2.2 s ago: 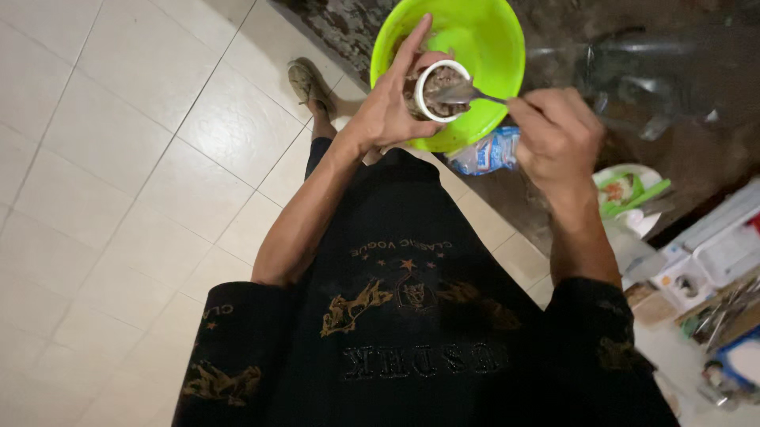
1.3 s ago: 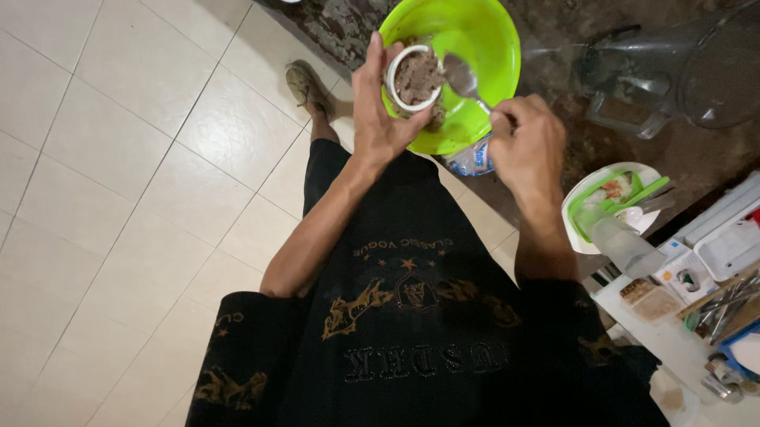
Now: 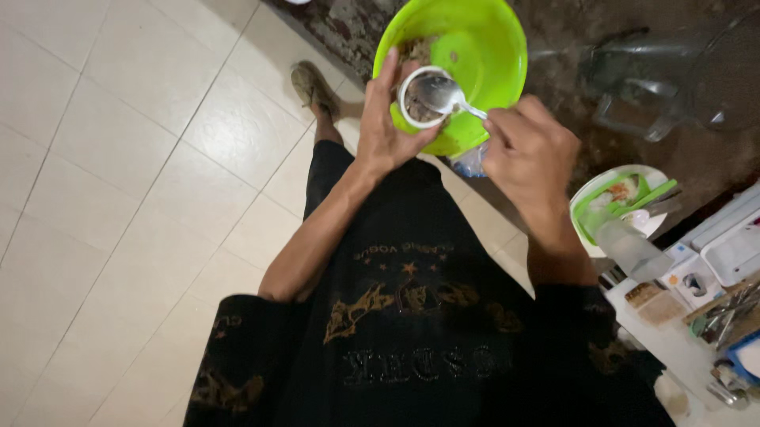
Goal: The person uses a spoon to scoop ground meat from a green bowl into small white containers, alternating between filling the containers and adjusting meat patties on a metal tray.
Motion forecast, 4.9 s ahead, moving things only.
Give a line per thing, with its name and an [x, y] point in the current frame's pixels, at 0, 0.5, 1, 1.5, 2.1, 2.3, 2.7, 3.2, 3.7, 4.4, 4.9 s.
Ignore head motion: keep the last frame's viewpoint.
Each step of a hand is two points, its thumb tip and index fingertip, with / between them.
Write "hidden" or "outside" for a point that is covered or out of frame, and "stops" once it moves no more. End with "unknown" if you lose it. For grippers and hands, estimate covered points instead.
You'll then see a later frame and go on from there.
small white cup: [426, 97] [343, 88] [305, 97] [350, 83] [378, 112] [361, 121] [324, 122] [284, 115] [276, 127] [348, 77] [365, 93]
metal spoon: [465, 107] [450, 58] [419, 46] [452, 63] [412, 138] [407, 151] [370, 160] [310, 154] [295, 157] [396, 110] [420, 121]
round portion of ground meat: [424, 100] [344, 85] [306, 95] [351, 80] [376, 111] [361, 121] [325, 123] [283, 114] [274, 128] [349, 74] [368, 92]
left hand: [441, 119]/[388, 52] [370, 110]/[295, 53] [331, 113]/[253, 68] [373, 109]/[308, 42] [385, 141]/[344, 60] [371, 145]/[333, 63] [334, 152]/[295, 57] [289, 148]/[275, 42] [266, 161]/[282, 59] [353, 114]/[332, 13] [377, 125]/[335, 48]
right hand: [493, 123]/[489, 114] [469, 72]/[466, 68] [438, 57]/[438, 53] [469, 84]/[473, 76] [434, 156]/[433, 150] [427, 169]/[425, 165] [385, 177]/[386, 176] [325, 176]/[328, 177] [322, 177]/[316, 175] [433, 145]/[426, 134] [448, 133]/[445, 129]

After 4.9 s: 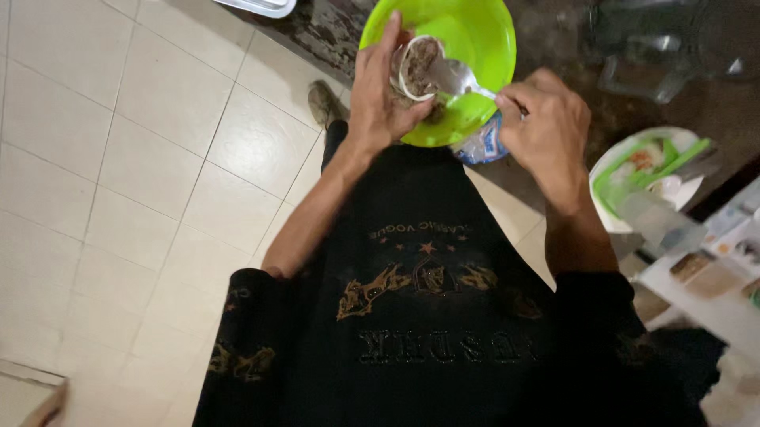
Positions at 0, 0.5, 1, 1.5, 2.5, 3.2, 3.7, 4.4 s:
metal spoon: [477, 89] [478, 84] [478, 75] [490, 57] [472, 62] [480, 67] [505, 51] [494, 69]
left hand: [430, 103]/[391, 20] [440, 96]/[394, 15] [443, 101]/[391, 31] [443, 93]/[377, 19] [444, 99]/[388, 9] [437, 103]/[396, 12] [439, 95]/[391, 11] [437, 107]/[388, 19]
right hand: [509, 97]/[505, 94] [501, 98]/[500, 88] [500, 94]/[499, 89] [519, 72]/[518, 66] [509, 71]/[503, 67] [540, 57]/[525, 66] [569, 68]/[546, 57] [526, 76]/[523, 71]

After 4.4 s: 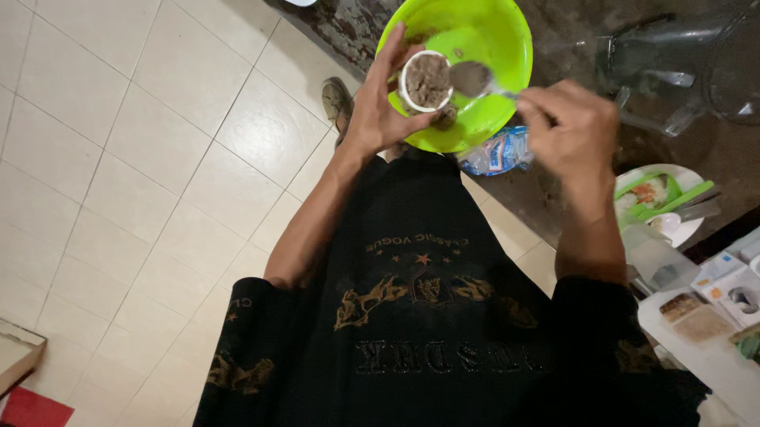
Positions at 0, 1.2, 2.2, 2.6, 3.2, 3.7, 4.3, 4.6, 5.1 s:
small white cup: [426, 82] [417, 72] [391, 62] [391, 61] [475, 72] [487, 102] outside outside outside
metal spoon: [498, 90] [486, 97] [497, 16] [503, 35] [590, 73] [522, 129] [492, 33] outside outside
round portion of ground meat: [427, 79] [419, 72] [388, 65] [388, 64] [473, 73] [485, 98] [468, 1] outside outside
left hand: [437, 118]/[399, 27] [436, 108]/[385, 34] [407, 99]/[342, 45] [408, 103]/[345, 43] [474, 112]/[436, 26] [480, 132]/[454, 41] [470, 56]/outside [434, 18]/outside [438, 65]/[439, 33]
right hand: [527, 102]/[525, 97] [502, 115]/[502, 108] [518, 35]/[513, 33] [516, 45]/[518, 38] [604, 95]/[611, 87] [543, 148]/[544, 139] [505, 57]/[502, 35] [471, 14]/outside [487, 0]/outside

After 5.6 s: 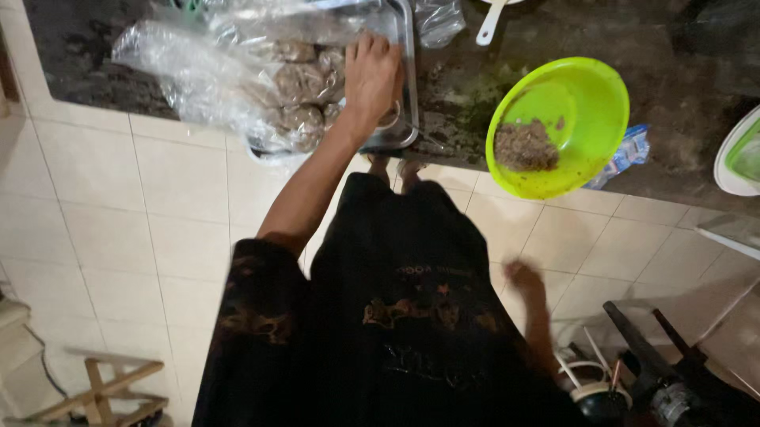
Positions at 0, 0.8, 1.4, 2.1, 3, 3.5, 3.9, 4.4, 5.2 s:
metal spoon: [429, 139] [429, 139] [394, 140] [405, 145] [430, 153] [434, 153] [430, 155] [406, 154] [383, 144]
clear plastic sheet: [226, 77] [207, 121] [281, 148] [299, 153] [297, 154] [286, 153] [283, 149] [275, 150] [265, 134]
round portion of ground meat: [336, 154] [336, 154] [336, 154] [336, 154] [368, 161] [369, 165] [362, 164] [326, 169] [311, 149]
left hand: [398, 65]/[397, 50] [216, 137]/[204, 124] [320, 145]/[319, 143] [362, 151]/[368, 150] [354, 155]/[356, 155] [352, 147]/[347, 140] [355, 151]/[351, 148] [345, 151]/[345, 143] [354, 153]/[347, 140]
right hand: [501, 254]/[498, 256] [387, 159]/[398, 142] [414, 159]/[411, 156] [427, 162]/[416, 149] [444, 159]/[442, 162] [447, 161]/[451, 163] [442, 160]/[446, 164] [415, 157]/[420, 158] [384, 152]/[395, 155]

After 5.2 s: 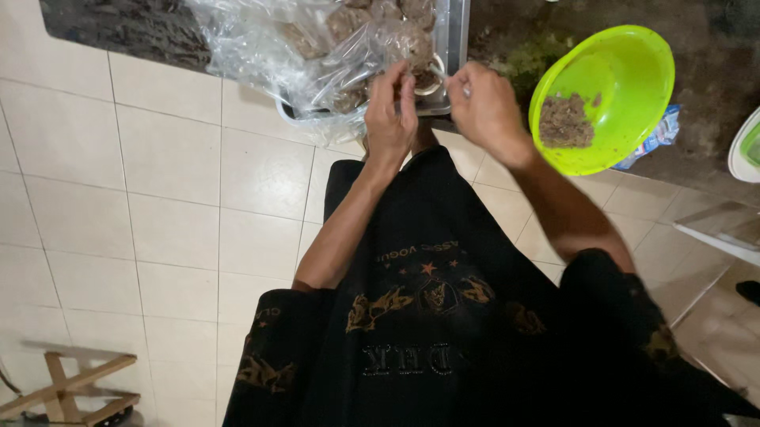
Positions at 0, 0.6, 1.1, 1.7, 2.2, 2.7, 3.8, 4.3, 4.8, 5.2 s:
small white cup: [425, 75] [425, 75] [425, 75] [425, 75] [425, 75] [425, 75] [425, 75] [425, 75] [435, 47] [402, 108]
metal spoon: [442, 75] [436, 20] [483, 86] [482, 84] [459, 85] [450, 85] [486, 76] [470, 46] [488, 26] [486, 18]
clear plastic sheet: [303, 53] [292, 58] [302, 61] [312, 64] [308, 69] [305, 53] [319, 74] stops
left hand: [410, 83]/[404, 64] [389, 33]/[380, 16] unknown
right hand: [445, 83]/[454, 89] [482, 55]/[476, 41] [511, 94]/[510, 96] [488, 100]/[487, 96] [484, 76]/[481, 78] [480, 90]/[484, 82] [505, 92]/[507, 94] [489, 60]/[489, 63] [516, 44]/[511, 38] [512, 26]/[505, 23]

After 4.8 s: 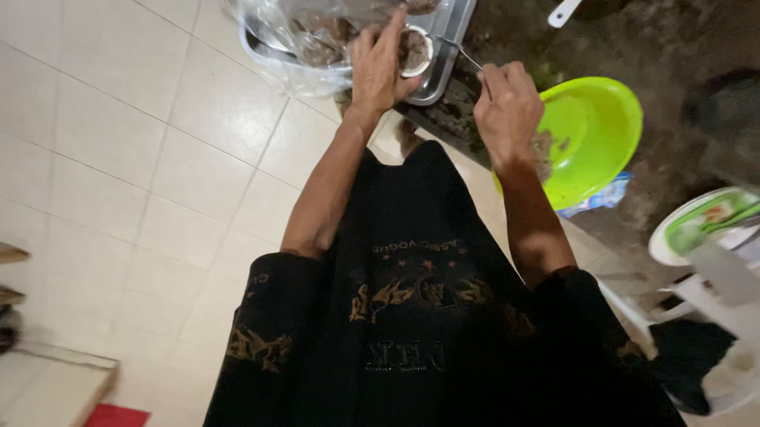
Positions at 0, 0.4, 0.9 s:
small white cup: [411, 51] [357, 105] [360, 133]
metal spoon: [463, 52] [468, 41] [442, 107]
left hand: [413, 86]/[397, 11] [383, 116]/[316, 83] [385, 146]/[333, 103]
right hand: [484, 80]/[481, 73] [490, 58]/[484, 52] [477, 113]/[478, 111]

